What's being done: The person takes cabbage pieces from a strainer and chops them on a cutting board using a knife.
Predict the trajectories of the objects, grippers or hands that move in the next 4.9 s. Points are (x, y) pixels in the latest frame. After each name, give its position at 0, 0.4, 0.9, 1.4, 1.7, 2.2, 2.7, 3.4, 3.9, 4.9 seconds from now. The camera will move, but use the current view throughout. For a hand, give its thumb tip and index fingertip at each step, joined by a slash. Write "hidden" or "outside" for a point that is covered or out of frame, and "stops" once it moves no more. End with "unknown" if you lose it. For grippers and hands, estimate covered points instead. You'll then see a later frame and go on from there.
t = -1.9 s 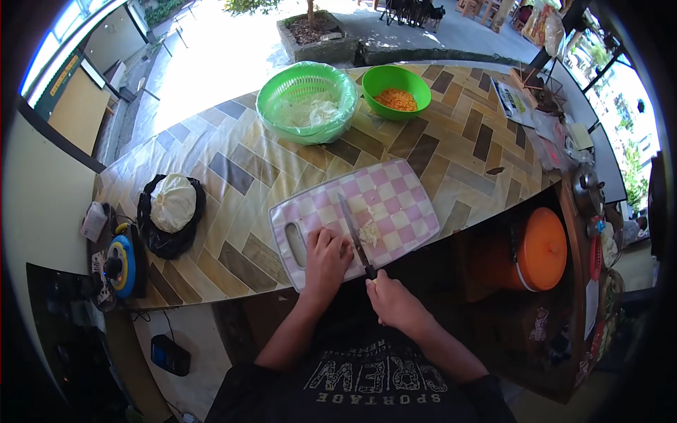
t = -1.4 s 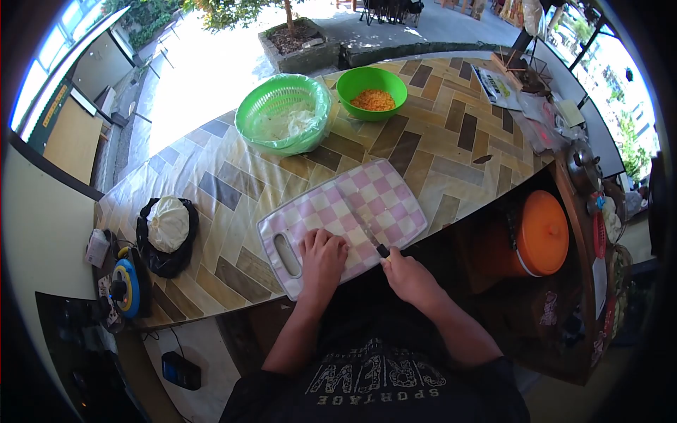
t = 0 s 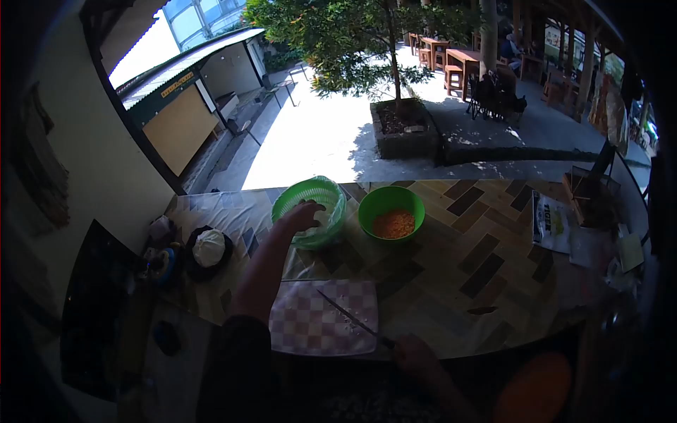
kitchen knife with black and yellow handle: (362, 326) (369, 319) (324, 326) (319, 326) (320, 327) (322, 323) (323, 325) (319, 327) (318, 327) (313, 325)
small white cabbage piece: hidden (298, 204) (315, 314) stops
left hand: (317, 225)/(324, 211) (298, 209)/(297, 204) (309, 325)/(311, 315) (309, 320)/(312, 311) (308, 323)/(312, 316) stops
right hand: (391, 352)/(392, 345) (386, 346)/(392, 336) (324, 354)/(336, 355) (313, 353)/(323, 359) (314, 354)/(323, 361) (312, 351)/(323, 356) (313, 348)/(324, 354) (307, 350)/(317, 356) stops

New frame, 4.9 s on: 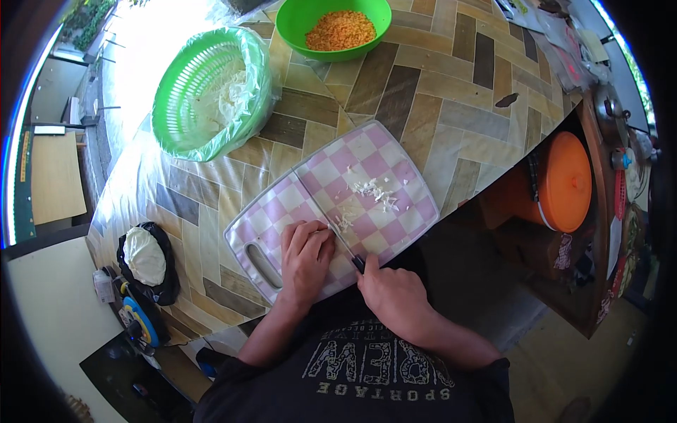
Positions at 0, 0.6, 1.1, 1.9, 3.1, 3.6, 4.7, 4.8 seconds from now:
kitchen knife with black and yellow handle: (338, 237) (337, 233) (335, 235) (338, 249) (365, 233) (348, 238) (357, 255) (358, 257)
small white cabbage piece: (327, 227) (328, 230) hidden hidden (326, 235) (333, 234) (337, 244) (337, 245)
left hand: (330, 242)/(328, 232) (327, 244)/(328, 232) (324, 246)/(325, 234) (324, 243)/(318, 241) (319, 244)/(319, 231) (329, 244)/(330, 234) (334, 252)/(333, 245) (336, 251)/(334, 245)
right hand: (358, 279)/(375, 275) (364, 273)/(379, 272) (357, 278)/(374, 277) (359, 295)/(378, 295) (375, 268)/(391, 266) (372, 279)/(388, 272) (381, 292)/(395, 281) (382, 294)/(395, 281)

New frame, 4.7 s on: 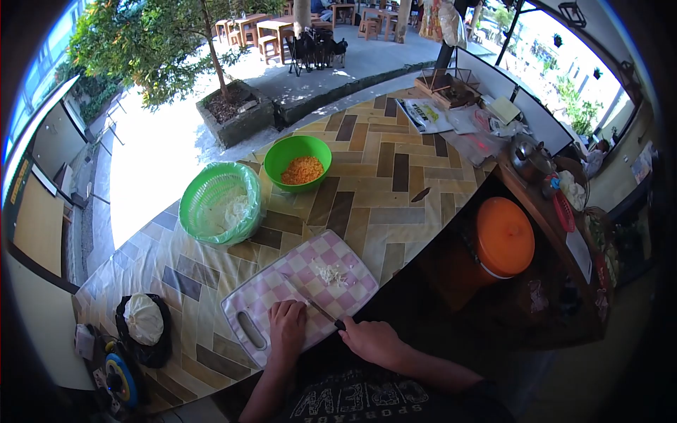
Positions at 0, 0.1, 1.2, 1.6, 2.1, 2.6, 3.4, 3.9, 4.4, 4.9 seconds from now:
kitchen knife with black and yellow handle: (319, 309) (321, 310) (340, 318) (325, 305) (319, 305) (314, 301) stops
right hand: (342, 334)/(352, 328) (343, 335)/(352, 328) (360, 342)/(368, 334) (346, 327)/(351, 316) (338, 332)/(346, 321) (335, 327)/(344, 318) (336, 331)/(345, 320) (332, 326)/(340, 320) stops

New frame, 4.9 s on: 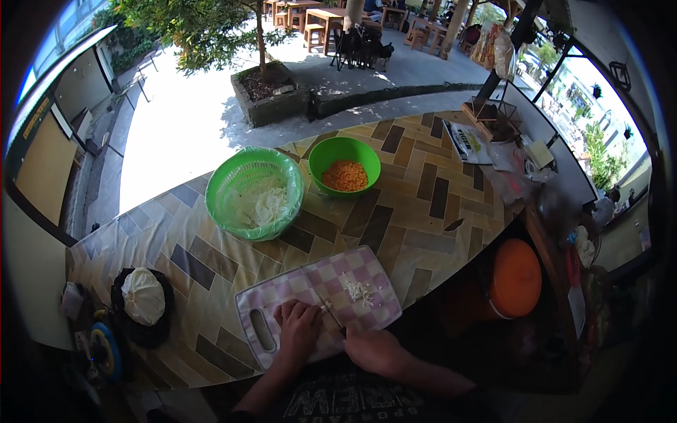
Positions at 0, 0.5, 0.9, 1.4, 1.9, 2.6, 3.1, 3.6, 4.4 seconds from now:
right hand: (347, 343)/(355, 337) (355, 341)/(359, 335) (355, 339)/(365, 334) (344, 338)/(355, 334) (342, 334)/(351, 326) (335, 335)/(348, 330) (343, 336)/(349, 333) (339, 337)/(350, 337) (345, 336)/(356, 328)

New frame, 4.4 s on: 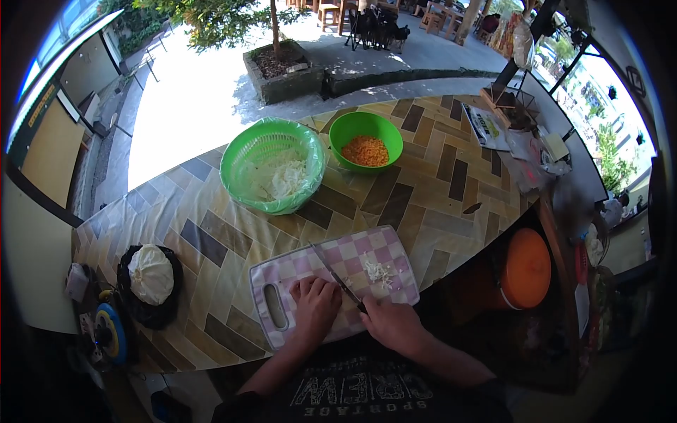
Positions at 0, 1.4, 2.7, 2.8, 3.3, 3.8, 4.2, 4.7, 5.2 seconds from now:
kitchen knife with black and yellow handle: (347, 290) (344, 295) (379, 293) (394, 288) (467, 262) (420, 292) (422, 293) (387, 283) (382, 284)
left hand: (338, 294)/(336, 288) (336, 298)/(334, 291) (362, 305)/(385, 285) (368, 301)/(385, 284) (355, 288)/(352, 284) (386, 305)/(390, 282) (421, 312)/(399, 279) (412, 325)/(407, 288) (387, 325)/(393, 296)
right hand: (363, 317)/(374, 309) (358, 316)/(364, 311) (404, 296)/(400, 286) (423, 292)/(419, 281) (488, 271)/(492, 262) (438, 306)/(434, 306) (436, 304)/(434, 311) (404, 302)/(398, 305) (401, 307)/(403, 312)

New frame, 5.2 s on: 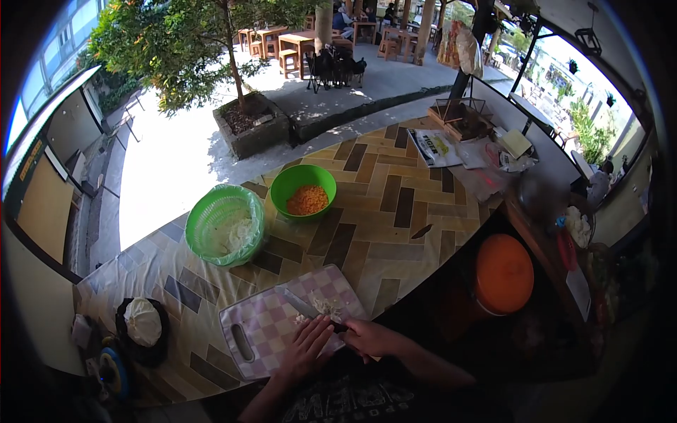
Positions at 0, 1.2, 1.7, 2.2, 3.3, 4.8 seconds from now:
kitchen knife with black and yellow handle: (319, 316) (356, 326) (377, 303) (327, 310) (322, 308) (308, 323)
left hand: (332, 351)/(329, 326) (385, 335)/(367, 318) (286, 328)/(279, 324) (297, 337)/(300, 329) (222, 243)/(228, 231) (278, 341)/(277, 330)
right hand: (339, 334)/(345, 339) (392, 329)/(387, 318) (409, 310)/(406, 298) (359, 322)/(355, 310) (332, 328)/(317, 300) (297, 348)/(295, 347)

